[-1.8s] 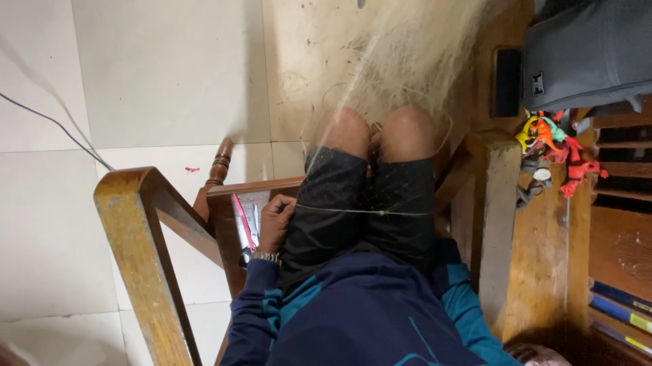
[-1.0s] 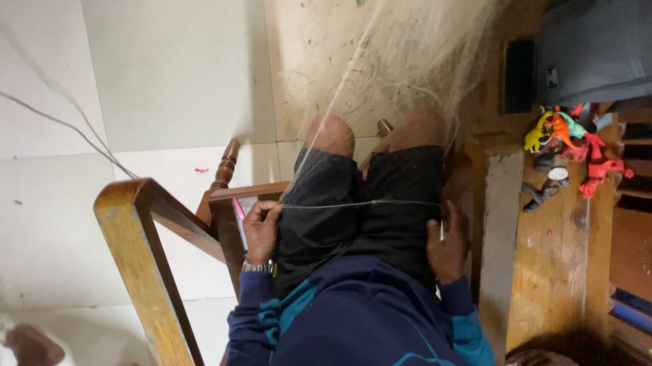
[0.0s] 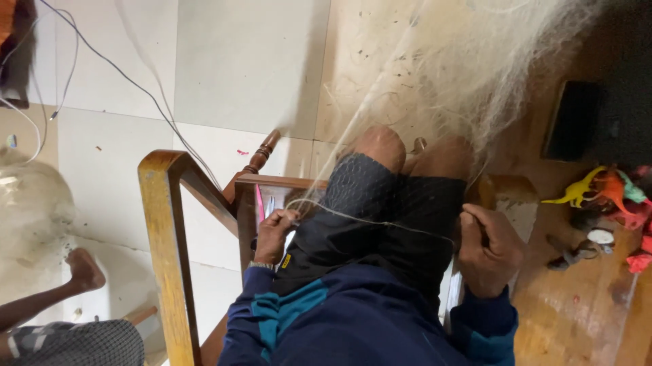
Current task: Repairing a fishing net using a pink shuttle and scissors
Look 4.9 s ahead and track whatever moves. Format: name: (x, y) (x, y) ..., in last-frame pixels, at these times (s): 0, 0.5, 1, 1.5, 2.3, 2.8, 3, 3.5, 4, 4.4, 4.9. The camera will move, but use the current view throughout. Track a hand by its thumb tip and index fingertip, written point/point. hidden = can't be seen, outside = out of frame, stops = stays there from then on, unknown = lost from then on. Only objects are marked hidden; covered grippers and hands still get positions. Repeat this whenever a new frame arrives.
pale fishing net: (443, 91) (435, 92) (431, 88) (422, 84) (419, 90) (437, 86) (445, 83) (450, 93) (446, 91) (443, 87) (379, 115)
left hand: (293, 214)/(293, 216) (311, 226)/(311, 227) (305, 230)/(306, 232) (296, 235)/(295, 241) (294, 237)/(296, 232) (296, 235)/(296, 228) (303, 225)/(304, 223) (318, 215)/(319, 214) (312, 221)/(313, 220) (300, 227)/(301, 226) (316, 234)/(325, 216)
right hand: (470, 207)/(465, 207) (472, 211)/(469, 205) (476, 219)/(474, 212) (393, 216)/(394, 209) (287, 200)/(287, 195) (340, 211)/(334, 205) (348, 211)/(345, 211) (337, 220)/(337, 214) (337, 223)/(336, 214) (409, 191)/(408, 182) (359, 230)/(357, 222)

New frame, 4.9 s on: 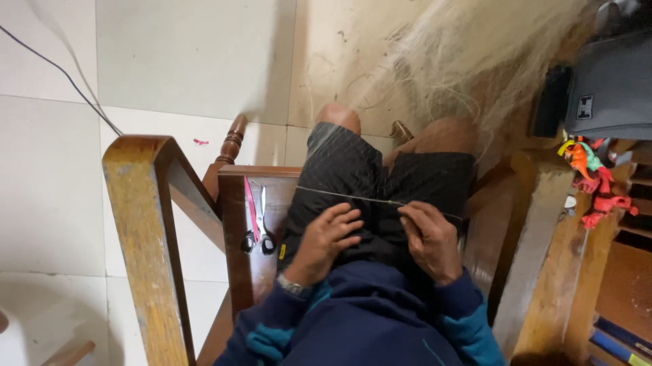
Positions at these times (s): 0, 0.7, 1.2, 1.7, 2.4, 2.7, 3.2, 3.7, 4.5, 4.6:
pale fishing net: (423, 86) (420, 103) (422, 118) (431, 113) (436, 111) (433, 115) (428, 117) (435, 117) (428, 115) (429, 115)
left hand: (348, 226)/(347, 205) (364, 238)/(361, 223) (369, 232)/(369, 219) (352, 218)/(355, 219) (337, 209)/(340, 212) (340, 210)/(342, 212) (347, 217)/(346, 206) (366, 229)/(365, 215) (331, 247)/(333, 238) (271, 229)/(267, 221)
right hand: (402, 216)/(399, 207) (389, 211)/(387, 195) (407, 225)/(384, 211) (396, 205)/(379, 198) (402, 238)/(399, 226) (413, 239)/(411, 228) (411, 243)/(408, 234) (409, 239)/(408, 235) (412, 243)/(414, 227) (411, 243)/(413, 227)

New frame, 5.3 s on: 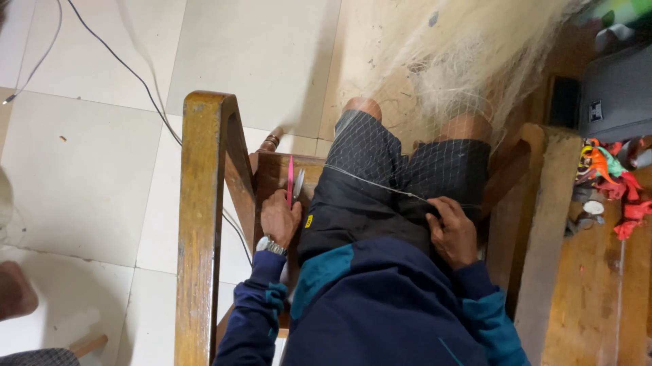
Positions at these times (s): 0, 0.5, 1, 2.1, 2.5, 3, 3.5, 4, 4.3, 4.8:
pale fishing net: (440, 86) (442, 85) (443, 84) (455, 84) (455, 84) (451, 88) (449, 90) (433, 93) stops
black-handled scissors: (296, 191) (296, 191) (304, 207) (446, 196) (455, 217) (501, 189) (468, 207) (446, 217) (438, 211) (423, 203)
pink netting shuttle: (290, 183) (298, 190) (287, 188) (285, 196) stops
left hand: (297, 206)/(287, 195) (292, 204)/(293, 201) (294, 207)/(285, 198) (403, 188)/(406, 183) (421, 205)/(424, 202) (416, 203)/(414, 186) (407, 185)/(417, 195) (417, 200)/(419, 202) (417, 203)/(418, 205) (419, 207)/(419, 208)
right hand: (429, 215)/(429, 200) (427, 213)/(426, 202) (428, 213)/(428, 201) (441, 218)/(424, 212) (441, 256)/(418, 228) (484, 229)/(461, 201) (463, 245)/(465, 222) (475, 255)/(473, 238) (463, 247)/(472, 237) (453, 229)/(454, 225)

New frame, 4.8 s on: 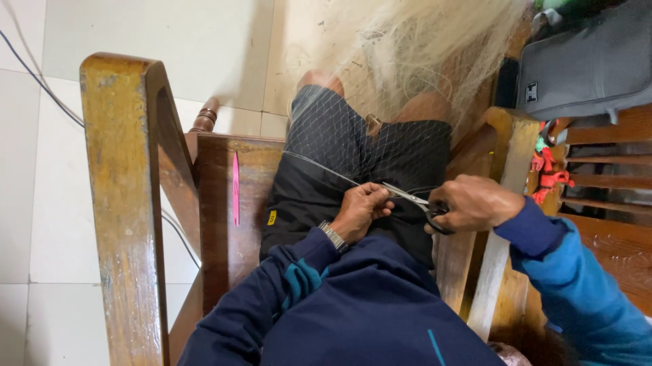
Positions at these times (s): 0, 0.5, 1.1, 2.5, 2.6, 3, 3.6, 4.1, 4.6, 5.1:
pale fishing net: (405, 69) (406, 70) (407, 70) (410, 77) (412, 76) (418, 79) (417, 80) (413, 78) (414, 78) (410, 70)
black-handled scissors: (418, 202) (415, 201) (414, 200) (450, 203) (446, 195) (447, 157) (436, 204) (430, 201) (430, 202) (413, 185)
left hand: (387, 192)/(387, 192) (387, 190)/(386, 191) (387, 191)/(386, 191) (388, 192)/(378, 189) (388, 191)/(379, 188) (386, 194)/(382, 185) (379, 187)/(381, 184) (379, 195)/(374, 178) (371, 189)/(375, 178) (360, 178)/(372, 182)
right hand: (435, 221)/(433, 215) (427, 221)/(427, 219) (425, 222)/(425, 218) (450, 231)/(442, 217) (442, 221)/(433, 201) (436, 183)/(427, 161) (433, 239)/(423, 213) (419, 232)/(416, 204) (419, 233)/(416, 206) (402, 221)/(401, 192)

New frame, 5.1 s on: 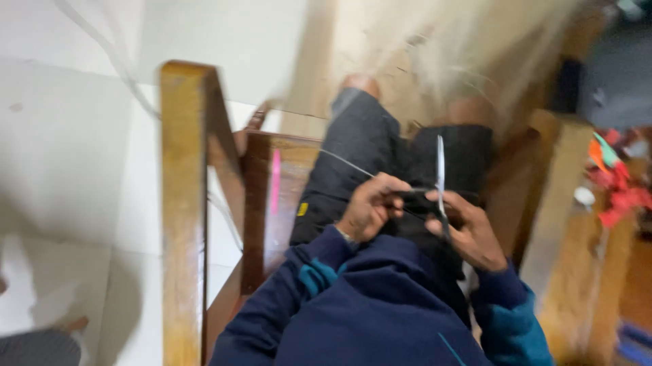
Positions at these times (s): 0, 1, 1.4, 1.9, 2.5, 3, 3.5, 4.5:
pale fishing net: (443, 76) (461, 78) (440, 75) (435, 76) (437, 76) (445, 74) stops
black-handled scissors: (441, 190) (425, 170) (426, 169) (430, 180) (440, 174) (429, 185) (428, 186) (430, 231)
left hand: (389, 181)/(402, 186) (397, 196)/(401, 188) (395, 197)/(397, 193) (394, 197)/(399, 194) (395, 184)/(402, 187) (409, 194)/(412, 194) (405, 195)/(409, 193) (389, 191)/(391, 193)
right hand: (427, 226)/(429, 197) (399, 192)/(416, 169) (403, 199)/(414, 177) (403, 205)/(416, 183) (409, 201)/(426, 178) (403, 207)/(418, 184) (399, 206)/(419, 181) (427, 261)/(422, 237)

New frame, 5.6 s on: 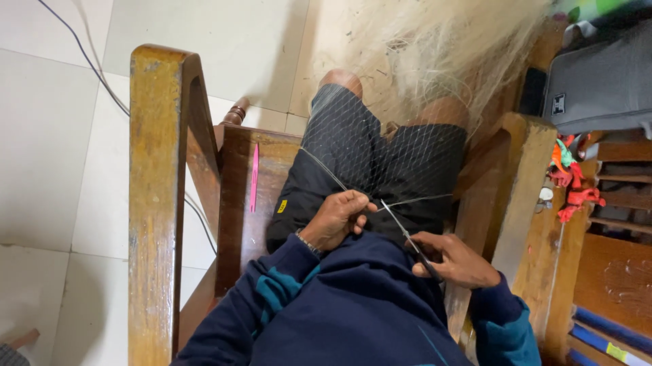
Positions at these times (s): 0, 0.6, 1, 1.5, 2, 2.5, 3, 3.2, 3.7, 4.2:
pale fishing net: (433, 76) (429, 71) (429, 70) (426, 72) (425, 72) (425, 72) (420, 73) (417, 73) (424, 72) (430, 78)
black-handled scissors: (410, 239) (401, 230) (400, 230) (401, 231) (387, 217) (409, 214) (415, 225) (420, 229) (442, 187) (439, 215)
left hand: (368, 199)/(367, 202) (366, 194)/(366, 198) (366, 194)/(366, 198) (366, 194)/(365, 198) (368, 197)/(368, 198) (369, 201)/(370, 196) (361, 211)/(366, 191) (361, 208)/(365, 193) (374, 206)/(371, 197) (386, 205)/(386, 185)
right hand: (410, 269)/(403, 248) (398, 257)/(390, 231) (399, 256)/(391, 229) (401, 259)/(390, 230) (387, 247)/(377, 217) (404, 248)/(395, 218) (411, 255)/(403, 230) (417, 259)/(410, 232) (415, 219)/(430, 187) (421, 242)/(424, 206)

